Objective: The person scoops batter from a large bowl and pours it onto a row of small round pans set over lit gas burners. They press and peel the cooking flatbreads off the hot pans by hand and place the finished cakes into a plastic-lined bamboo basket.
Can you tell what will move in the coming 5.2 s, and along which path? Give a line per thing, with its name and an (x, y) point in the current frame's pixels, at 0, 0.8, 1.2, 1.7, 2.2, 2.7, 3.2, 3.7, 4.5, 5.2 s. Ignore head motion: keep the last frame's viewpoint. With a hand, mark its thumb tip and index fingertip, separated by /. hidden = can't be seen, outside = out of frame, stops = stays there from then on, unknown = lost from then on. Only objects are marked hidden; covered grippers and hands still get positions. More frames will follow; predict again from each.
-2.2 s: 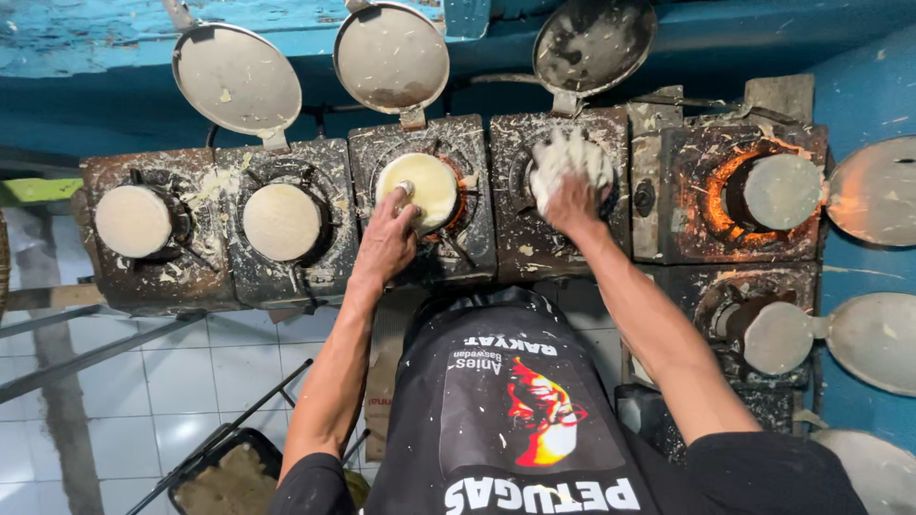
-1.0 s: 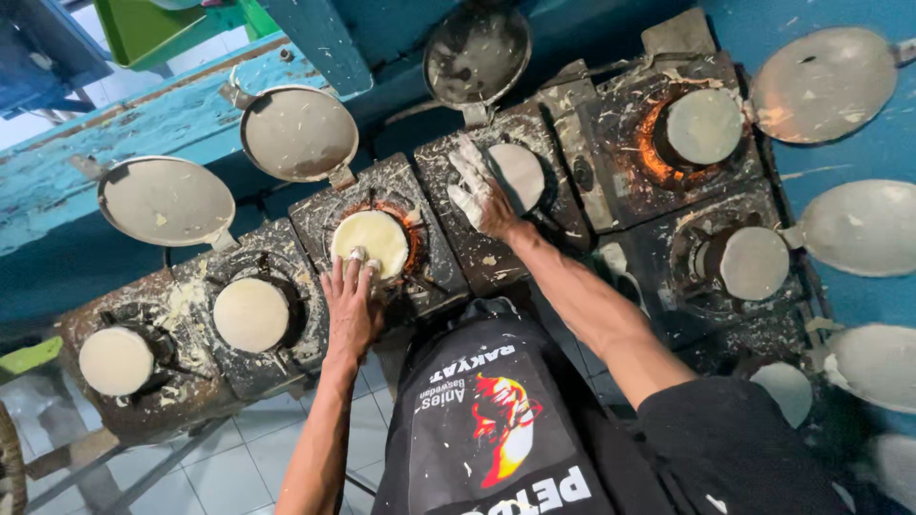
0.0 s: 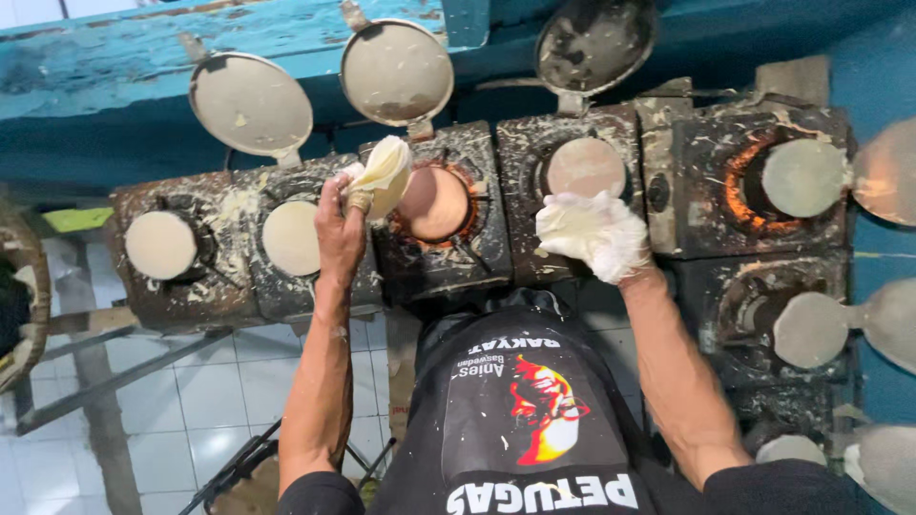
stack of thin yellowish flatbreads: (384, 175) (311, 231) (311, 227) (311, 228) (310, 226) (307, 226) (305, 225) (193, 220) (165, 244) (167, 249)
lump of sticky white dough: (584, 229) (439, 201) (420, 221) (428, 198) (486, 154) (497, 170) (465, 239) (461, 235) (319, 239) (331, 224)
left hand: (358, 198)/(351, 175) (319, 280)/(312, 254) (336, 265)/(314, 237) (337, 271)/(318, 245) (325, 242)/(312, 230) (344, 239)/(311, 227) (339, 247)/(310, 225) (157, 236)/(163, 224) (197, 292)/(172, 259) (342, 310)/(356, 300)
right hand: (603, 196)/(563, 206) (417, 223)/(415, 192) (404, 234)/(398, 208) (398, 205)/(400, 189) (491, 158)/(484, 119) (516, 132)/(489, 137) (467, 204)/(434, 218) (467, 201)/(438, 202) (303, 258)/(304, 230) (307, 223)/(317, 195)

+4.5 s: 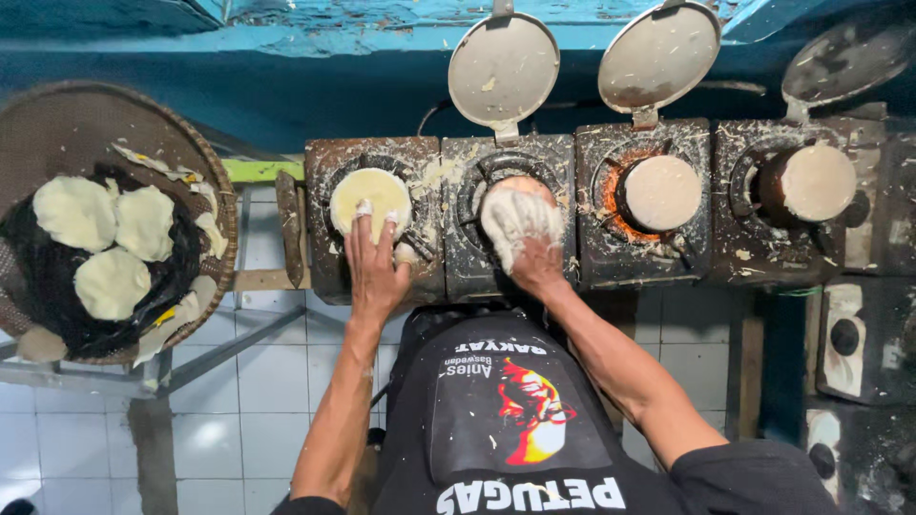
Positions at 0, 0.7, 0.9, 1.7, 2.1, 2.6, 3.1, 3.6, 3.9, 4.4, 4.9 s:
stack of thin yellowish flatbreads: (371, 205) (372, 210) (372, 210) (372, 210) (372, 210) (368, 206) (374, 202) (414, 199) (616, 220) (672, 191) (669, 191)
lump of sticky white dough: (518, 219) (537, 204) (526, 205) (646, 171) (622, 219) (548, 277) (555, 278) (627, 317) (686, 342) (755, 413) (761, 326)
left hand: (402, 259)/(390, 220) (522, 295)/(527, 286) (525, 296)/(530, 286) (519, 299)/(524, 295) (474, 272)/(477, 250) (398, 215)/(367, 163) (381, 244)/(379, 215) (386, 192)/(404, 180) (610, 212)/(612, 209) (637, 226)/(659, 204) (639, 246)/(651, 201)
right hand: (498, 237)/(500, 208) (515, 201)/(524, 174) (500, 211)/(505, 183) (640, 154)/(625, 159) (640, 199)/(603, 196) (555, 255)/(520, 247) (590, 260)/(535, 251) (675, 287)/(627, 277) (737, 334)/(691, 306) (798, 415)/(764, 383) (805, 305)/(760, 286)

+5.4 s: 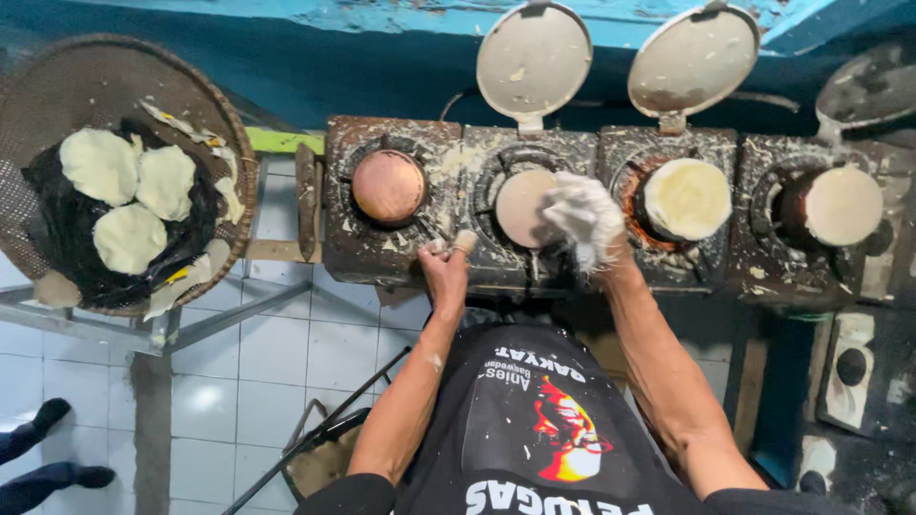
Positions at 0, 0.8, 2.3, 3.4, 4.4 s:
lump of sticky white dough: (578, 213) (396, 190) (439, 162) (674, 454) outside
left hand: (461, 236)/(440, 239) (469, 256)/(472, 252) (461, 258)/(466, 253) (525, 346)/(533, 337) outside
right hand: (579, 195)/(566, 180) (380, 212)/(381, 187) (478, 131)/(439, 127) (692, 441)/(669, 410) outside

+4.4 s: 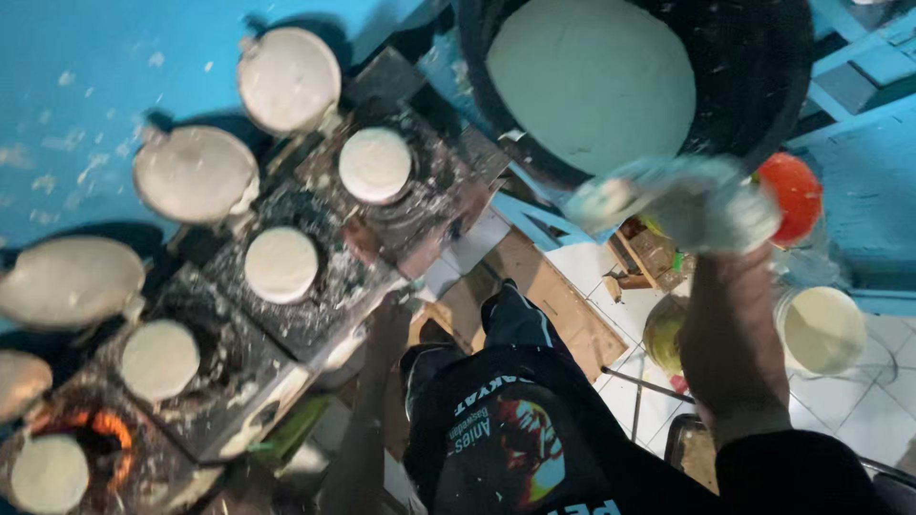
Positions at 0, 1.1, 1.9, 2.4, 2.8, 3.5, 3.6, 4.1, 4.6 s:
lump of sticky white dough: (666, 200) (565, 135) outside (638, 75) (582, 135) (603, 161) (637, 106) outside (648, 75)
left hand: (406, 300)/(408, 287) (509, 90)/(507, 58) (528, 97)/(531, 79) (528, 95)/(528, 77) (535, 86)/(533, 72) (529, 91)/(530, 74) (526, 93)/(523, 83) (528, 90)/(527, 78) (519, 83)/(523, 63)
right hand: (710, 166)/(682, 167) (548, 146)/(546, 133) (841, 14)/(808, 12) (640, 79)/(633, 79) (588, 125)/(590, 127) (609, 169)/(591, 170) (649, 123)/(619, 119) outside (661, 65)/(645, 53)

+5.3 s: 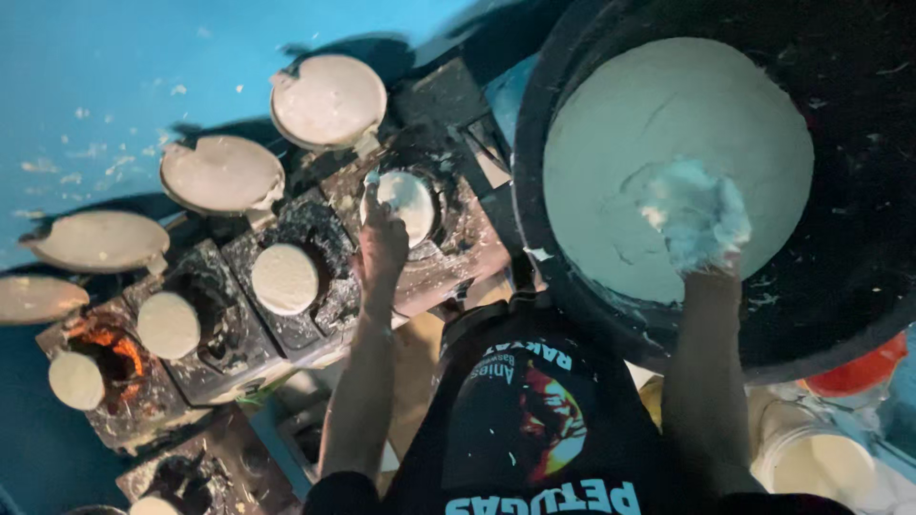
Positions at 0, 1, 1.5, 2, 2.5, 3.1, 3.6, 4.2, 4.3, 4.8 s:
stack of thin pale flatbreads: (399, 209) (248, 235) (286, 274) stops
lump of sticky white dough: (691, 212) (415, 184) (410, 189) (427, 176) (408, 189) (501, 199) (479, 240) (402, 270) (401, 280) (420, 287)
left hand: (398, 222)/(380, 189) (269, 260)/(266, 243) (308, 300)/(304, 284) (336, 293)/(303, 267) (322, 291)/(303, 274) (330, 294)/(300, 276) (337, 297)/(301, 272) (330, 273)/(299, 258) (335, 266)/(298, 250) (334, 264)/(300, 261)
right hand: (746, 193)/(708, 178) (409, 201)/(408, 184) (421, 193)/(415, 183) (418, 197)/(417, 185) (400, 213)/(400, 199) (501, 176)/(488, 173) (488, 214)/(474, 211) (408, 232)/(392, 236) (414, 244)/(397, 245) (422, 291)/(404, 277)

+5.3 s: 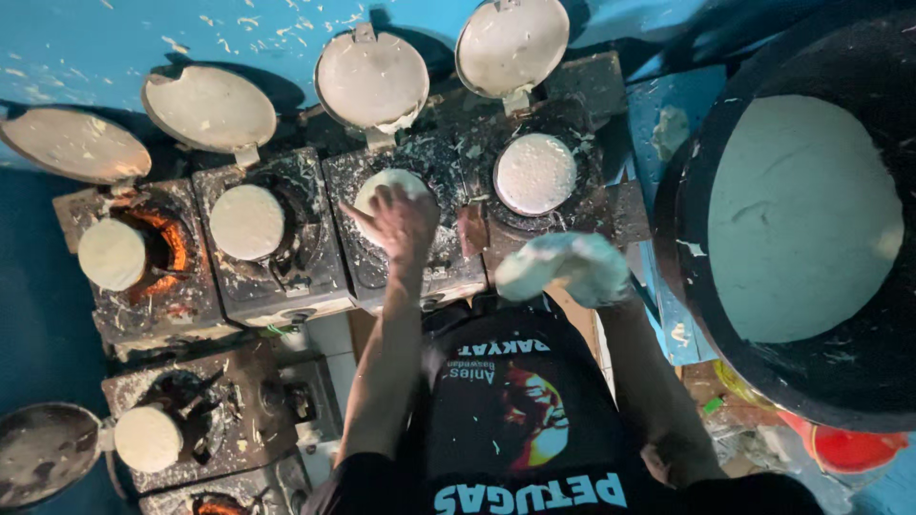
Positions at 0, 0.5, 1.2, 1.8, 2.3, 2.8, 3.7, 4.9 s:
stack of thin pale flatbreads: (392, 203) (397, 207) (433, 199) (252, 219) (252, 220) (252, 218) (252, 217) (53, 386)
lump of sticky white dough: (558, 266) (583, 264) (520, 297) (404, 185) (426, 177) (417, 190) (448, 180) (336, 193)
left hand: (423, 200)/(399, 194) (388, 248)/(386, 208) (393, 193)/(406, 183) (250, 254)/(250, 233) (288, 261)/(262, 230) (281, 236)/(265, 220) (306, 228)/(258, 208) (76, 397)/(61, 387)
right hand: (577, 242)/(538, 240) (596, 240)/(557, 229) (554, 280)/(526, 252) (380, 211)/(386, 188) (401, 203)/(412, 183) (400, 207)/(407, 189) (436, 178)/(435, 168) (312, 172)/(302, 184)

